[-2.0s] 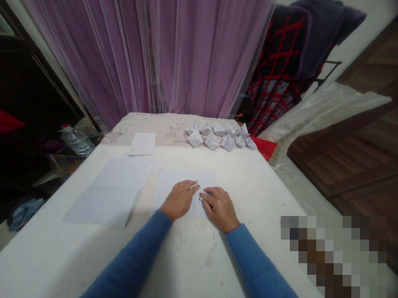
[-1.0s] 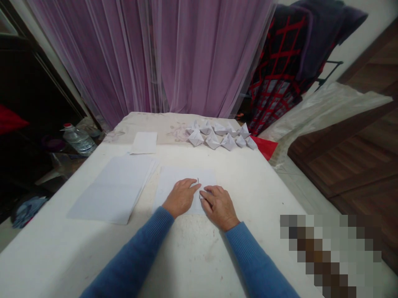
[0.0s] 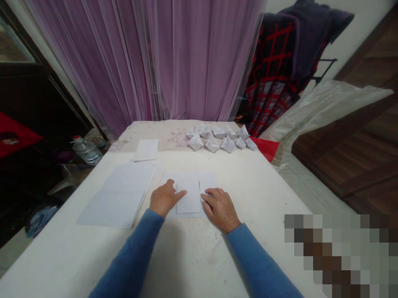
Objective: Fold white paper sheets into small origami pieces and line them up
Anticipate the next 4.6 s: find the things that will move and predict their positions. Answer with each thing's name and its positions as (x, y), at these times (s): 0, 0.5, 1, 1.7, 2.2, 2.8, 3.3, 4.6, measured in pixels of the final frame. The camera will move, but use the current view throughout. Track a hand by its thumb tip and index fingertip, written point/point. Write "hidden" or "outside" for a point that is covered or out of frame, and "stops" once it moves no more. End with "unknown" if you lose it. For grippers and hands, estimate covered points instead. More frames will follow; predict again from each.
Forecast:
left hand: (183, 192)/(174, 185) (182, 187)/(178, 186) (187, 188)/(177, 175) (185, 194)/(192, 186) (182, 190)/(184, 178) (180, 186)/(179, 186) (184, 188)/(187, 186) (195, 181)/(193, 182)

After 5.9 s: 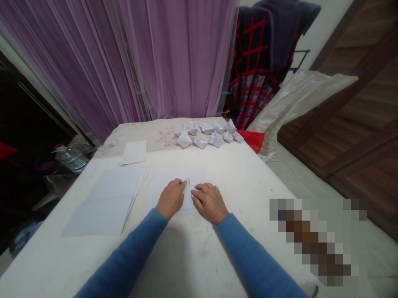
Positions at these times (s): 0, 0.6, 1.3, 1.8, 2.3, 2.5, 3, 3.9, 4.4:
left hand: (181, 193)/(186, 183) (180, 200)/(189, 190) (183, 201)/(190, 191) (185, 201)/(191, 191) (186, 202)/(191, 192) (186, 201)/(189, 192) (177, 200)/(189, 190) (184, 187)/(181, 179) (181, 180)/(182, 179)

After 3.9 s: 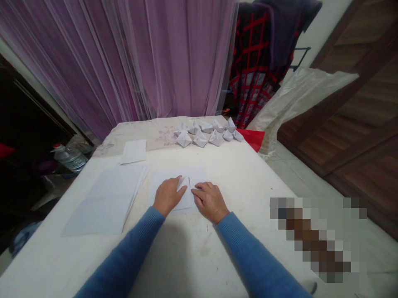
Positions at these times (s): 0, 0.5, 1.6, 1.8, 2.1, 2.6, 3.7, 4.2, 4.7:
left hand: (184, 186)/(181, 178) (181, 179)/(181, 178) (185, 178)/(184, 178) (185, 177)/(183, 179) (185, 177)/(184, 178) (183, 187)/(181, 181) (183, 199)/(187, 196) stops

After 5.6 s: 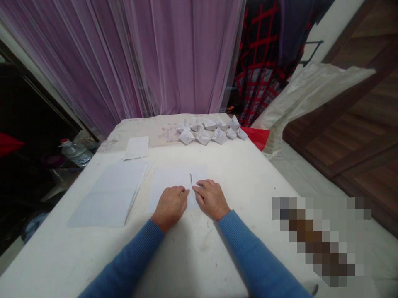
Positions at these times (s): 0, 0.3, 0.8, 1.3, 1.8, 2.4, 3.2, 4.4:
left hand: (185, 199)/(189, 193) (186, 199)/(190, 193) (186, 202)/(193, 194) (193, 206)/(194, 194) stops
right hand: (198, 193)/(192, 189) (198, 193)/(192, 190) (198, 192)/(193, 190) (198, 188)/(187, 183) (195, 186)/(187, 181) (194, 186)/(188, 178) (196, 184)/(188, 173) (200, 183)/(191, 176)

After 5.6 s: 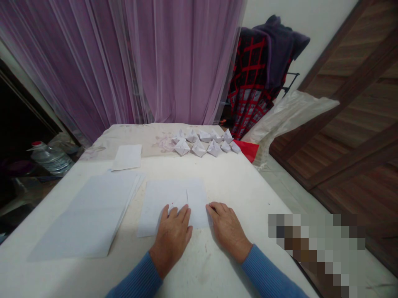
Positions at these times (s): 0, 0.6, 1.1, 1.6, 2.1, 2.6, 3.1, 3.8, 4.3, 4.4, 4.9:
left hand: (189, 225)/(192, 211) (190, 225)/(192, 211) (191, 225)/(191, 210) (191, 226)/(191, 210) (182, 227)/(186, 216) (180, 199)/(184, 192) (178, 204)/(184, 193) (168, 216)/(177, 201) (174, 209)/(178, 202) (179, 205)/(183, 197) (175, 207)/(181, 196)
right hand: (214, 217)/(206, 207) (210, 209)/(198, 201) (190, 201)/(184, 196) (191, 202)/(184, 195) (193, 207)/(185, 203) stops

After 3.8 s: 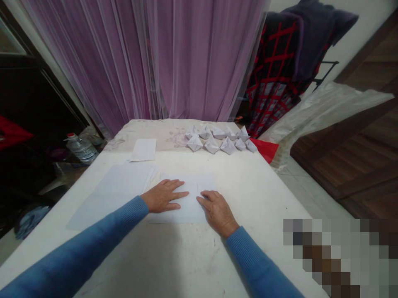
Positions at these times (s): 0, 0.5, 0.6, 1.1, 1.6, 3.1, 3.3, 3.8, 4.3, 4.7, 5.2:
small folded white paper: (188, 198) (189, 197) (189, 196) (190, 196) (188, 197) (197, 195) (197, 195) (196, 195) (199, 196) hidden hidden
left hand: (179, 207)/(188, 194) (185, 201)/(189, 195) (189, 198)/(193, 191) (186, 199)/(192, 189) (174, 208)/(182, 201) (201, 198)/(201, 198) (202, 196)/(201, 197) (203, 197)/(200, 197) (202, 202)/(201, 191) (203, 201)/(202, 187) (204, 201)/(202, 186)
right hand: (204, 203)/(196, 199) (204, 202)/(196, 199) (204, 202)/(196, 199) (204, 202)/(196, 199) (208, 212)/(197, 206) (209, 222)/(208, 206) stops

